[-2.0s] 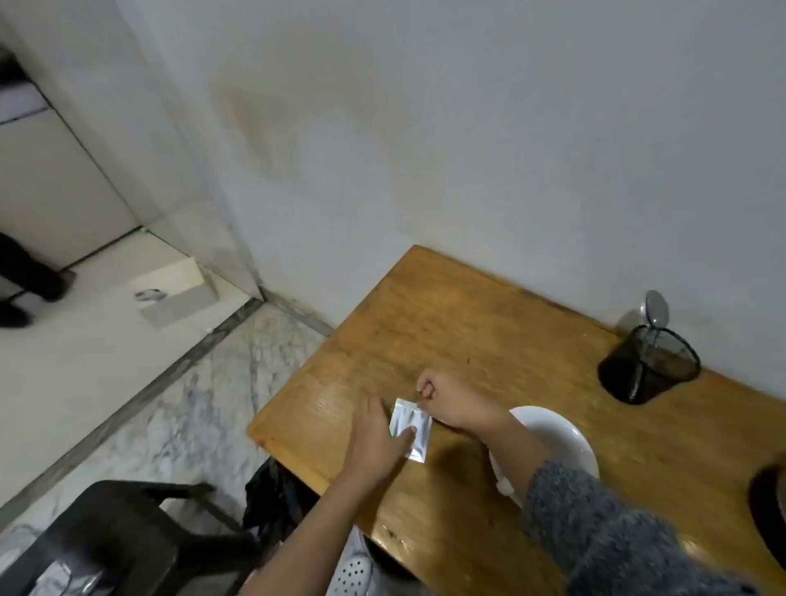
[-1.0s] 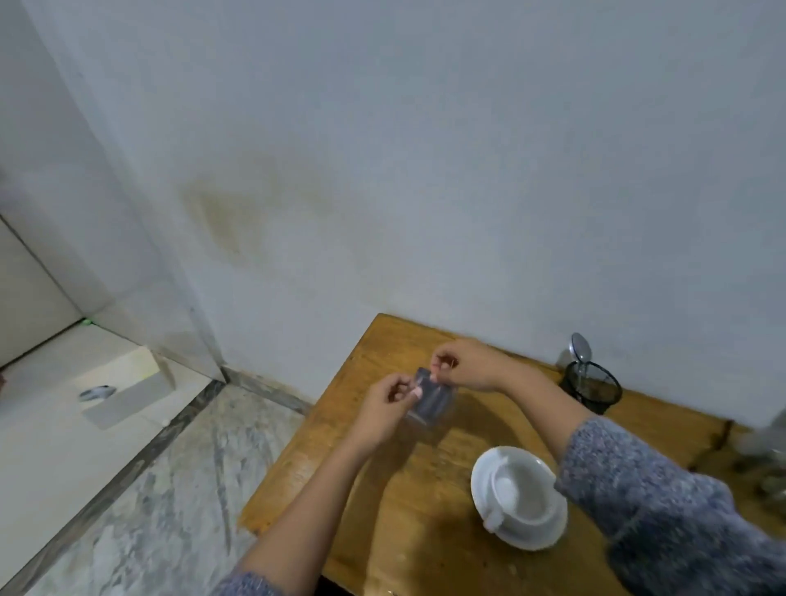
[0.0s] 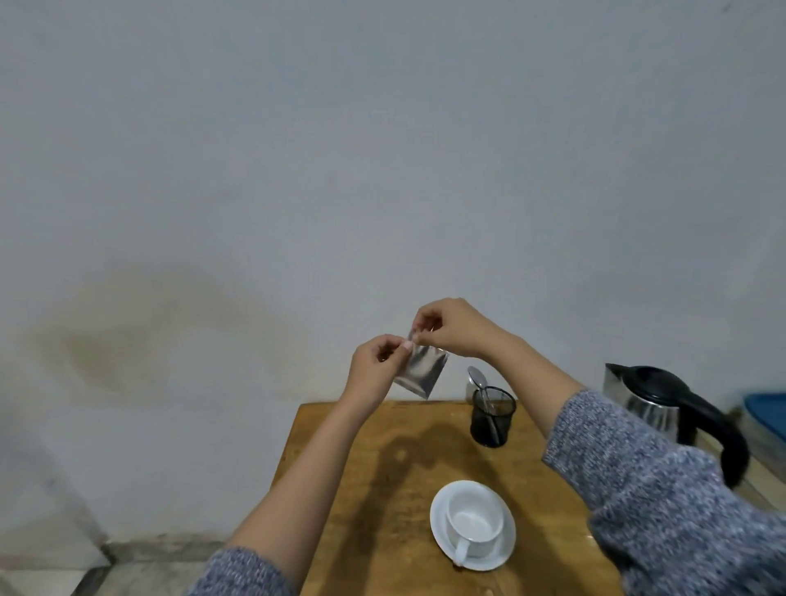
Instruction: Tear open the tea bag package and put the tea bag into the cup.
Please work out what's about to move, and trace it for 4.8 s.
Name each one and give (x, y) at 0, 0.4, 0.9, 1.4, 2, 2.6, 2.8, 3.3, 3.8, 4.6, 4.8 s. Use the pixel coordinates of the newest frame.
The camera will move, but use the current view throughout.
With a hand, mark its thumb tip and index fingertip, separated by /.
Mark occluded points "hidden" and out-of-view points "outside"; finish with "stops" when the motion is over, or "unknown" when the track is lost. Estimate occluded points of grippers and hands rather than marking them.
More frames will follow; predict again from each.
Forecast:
silver foil tea sachet: (421, 369) (416, 357) (400, 353) (346, 357) (290, 405) (293, 470) (339, 456) (414, 435) (490, 448) (477, 498) (475, 488)
narrow silver foil strip: hidden hidden hidden hidden (352, 476) (337, 570) (358, 542) (368, 537) stops
left hand: (409, 343)/(414, 349) (408, 331)/(413, 337) (397, 327)/(404, 334) (337, 327)/(351, 336) (273, 385)/(282, 386) (278, 451)/(285, 453) (327, 436)/(334, 437) (401, 417)/(406, 417) (483, 455)/(477, 431) (467, 492)/(470, 494) (462, 494)/(466, 492)
right hand: (415, 340)/(412, 340) (420, 328)/(414, 329) (409, 327)/(402, 332) (370, 349)/(360, 354) (371, 456)/(360, 456) (356, 548)/(345, 546) (362, 517)/(359, 504) (419, 460)/(420, 453) (504, 445)/(507, 441) (477, 476)/(470, 473) (471, 486)/(468, 473)

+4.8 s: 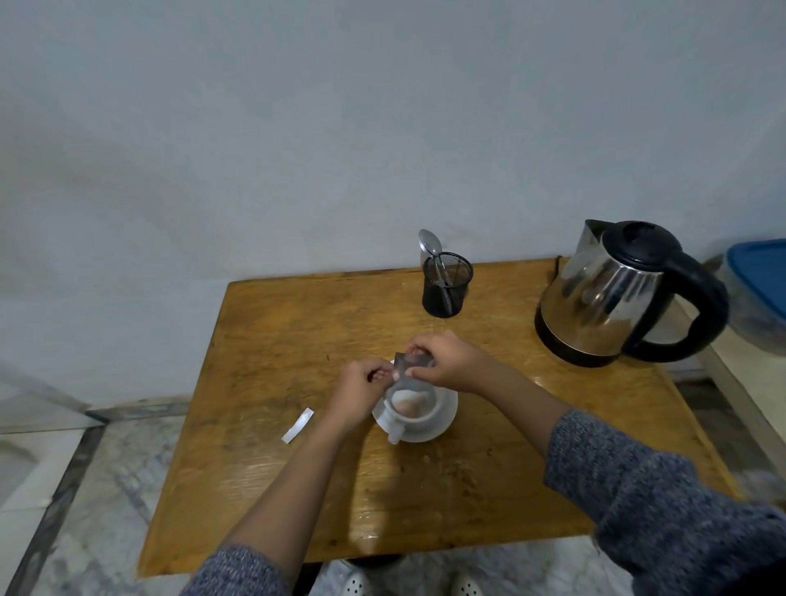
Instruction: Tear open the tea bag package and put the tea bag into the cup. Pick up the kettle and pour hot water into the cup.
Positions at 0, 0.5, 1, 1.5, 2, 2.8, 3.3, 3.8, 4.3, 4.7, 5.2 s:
silver foil tea sachet: (413, 371) (409, 373) (410, 379) (408, 375) (406, 371) (301, 433) (304, 445) stops
left hand: (400, 377)/(403, 376) (392, 377)/(395, 371) (392, 378)/(395, 374) (391, 376)/(394, 372) (386, 375)/(391, 372) (285, 444)/(284, 430) (289, 458)/(297, 437) (301, 469)/(301, 459) (319, 469)/(296, 445) (315, 462)/(293, 439) (406, 424)/(405, 414)
right hand: (407, 371)/(407, 356) (415, 374)/(427, 381) (420, 378)/(434, 382) (417, 379)/(430, 379) (413, 376)/(416, 380) (311, 437)/(309, 424) (317, 445)/(309, 422) (358, 421)/(339, 401) (719, 295)/(725, 271) (729, 312)/(688, 308) (676, 314)/(644, 317)

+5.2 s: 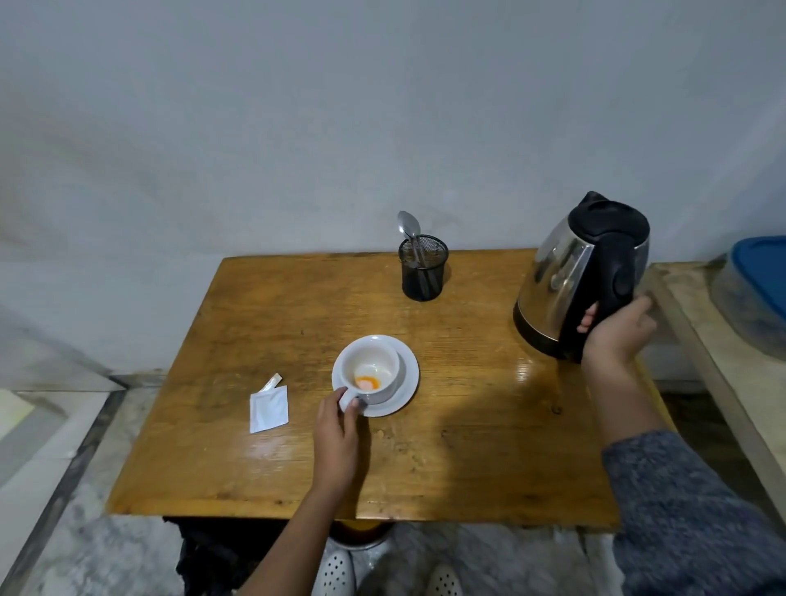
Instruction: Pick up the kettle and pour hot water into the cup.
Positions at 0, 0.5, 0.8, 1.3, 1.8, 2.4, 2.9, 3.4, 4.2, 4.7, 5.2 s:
steel kettle with black handle: (580, 278) (584, 278) (610, 247) (503, 283) (472, 346) (468, 348) (470, 350) (475, 351) (479, 357) stops
left hand: (355, 398)/(358, 389) (339, 373)/(347, 368) stops
right hand: (639, 303)/(604, 304) (648, 301)/(613, 300) (694, 262)/(654, 265) (561, 186)/(536, 255) (427, 239)/(452, 298) (396, 258)/(429, 295) (401, 255)/(432, 297) (403, 255)/(437, 298) (407, 260)/(439, 306) stops

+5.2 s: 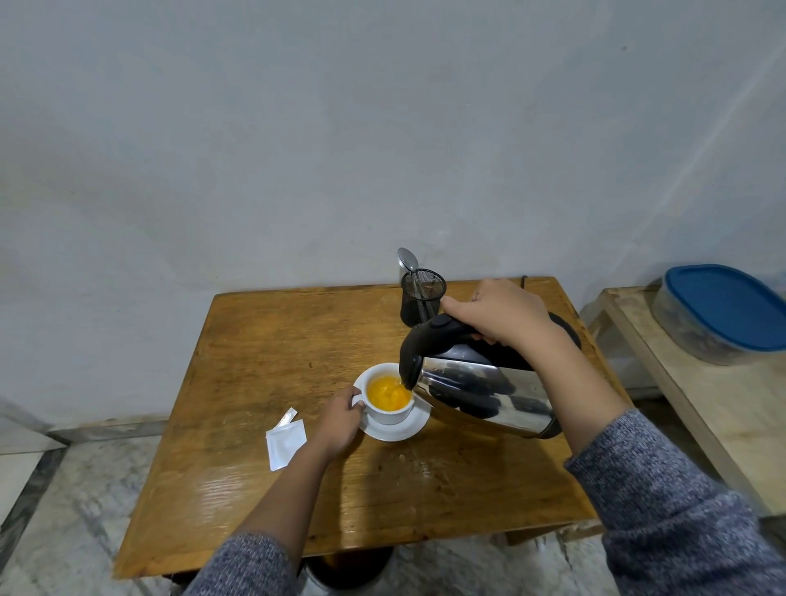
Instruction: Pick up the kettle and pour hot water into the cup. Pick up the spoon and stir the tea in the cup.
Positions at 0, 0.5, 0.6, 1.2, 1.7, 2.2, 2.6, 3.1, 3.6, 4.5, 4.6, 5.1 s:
steel kettle with black handle: (481, 379) (481, 381) (480, 382) (479, 382) (475, 379) (484, 385) (528, 341) (563, 296) (562, 302) stops
right hand: (442, 294)/(473, 333) (440, 296)/(470, 336) (441, 296)/(470, 334) (444, 297)/(473, 336) (437, 295)/(468, 331) (487, 296)/(506, 346) (598, 274)/(583, 308) (648, 286)/(624, 305) (645, 301)/(624, 315) (633, 316)/(637, 301) (617, 313)/(627, 288) (437, 287)/(426, 285)

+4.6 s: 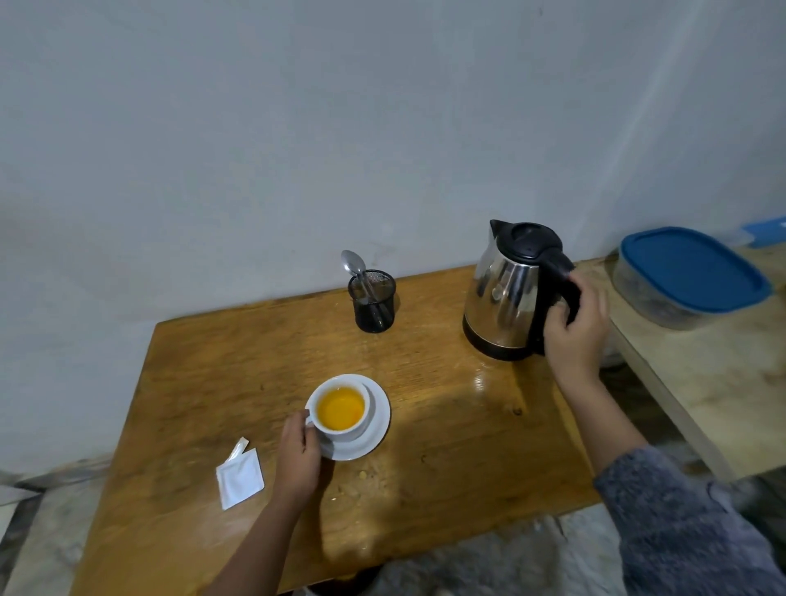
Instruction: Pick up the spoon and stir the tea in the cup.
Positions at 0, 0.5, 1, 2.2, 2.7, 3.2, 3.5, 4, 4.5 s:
metal spoon: hidden hidden (361, 279) (358, 384) (341, 387) (329, 399) (331, 403) (338, 403) (336, 390)
right hand: (560, 301)/(569, 273) (381, 290)/(370, 290) (370, 293)/(374, 289) (377, 370)/(370, 378) (343, 385)/(339, 381) (327, 396)/(325, 397) (320, 388)/(321, 390) (325, 385)/(327, 388) (327, 373)/(330, 377)

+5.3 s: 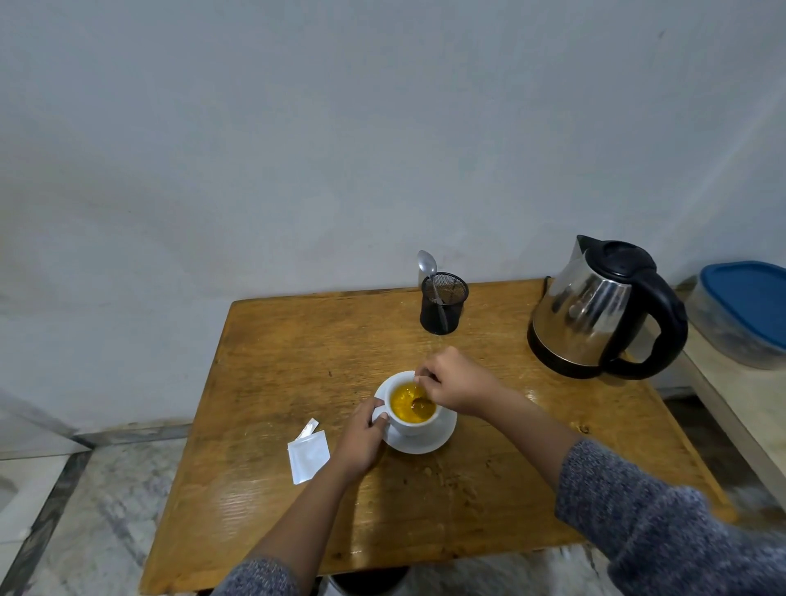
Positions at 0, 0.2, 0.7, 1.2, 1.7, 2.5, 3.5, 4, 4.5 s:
metal spoon: (418, 388) (410, 392) (415, 392) (419, 391) (427, 378) (475, 344) (484, 406) stops
right hand: (415, 373)/(414, 378) (406, 377)/(404, 382) (412, 373)/(413, 381) (417, 376)/(415, 382) (430, 375)/(425, 377) (509, 343)/(500, 339) (484, 448)/(488, 436) (485, 443)/(484, 429) (484, 446)/(485, 427)

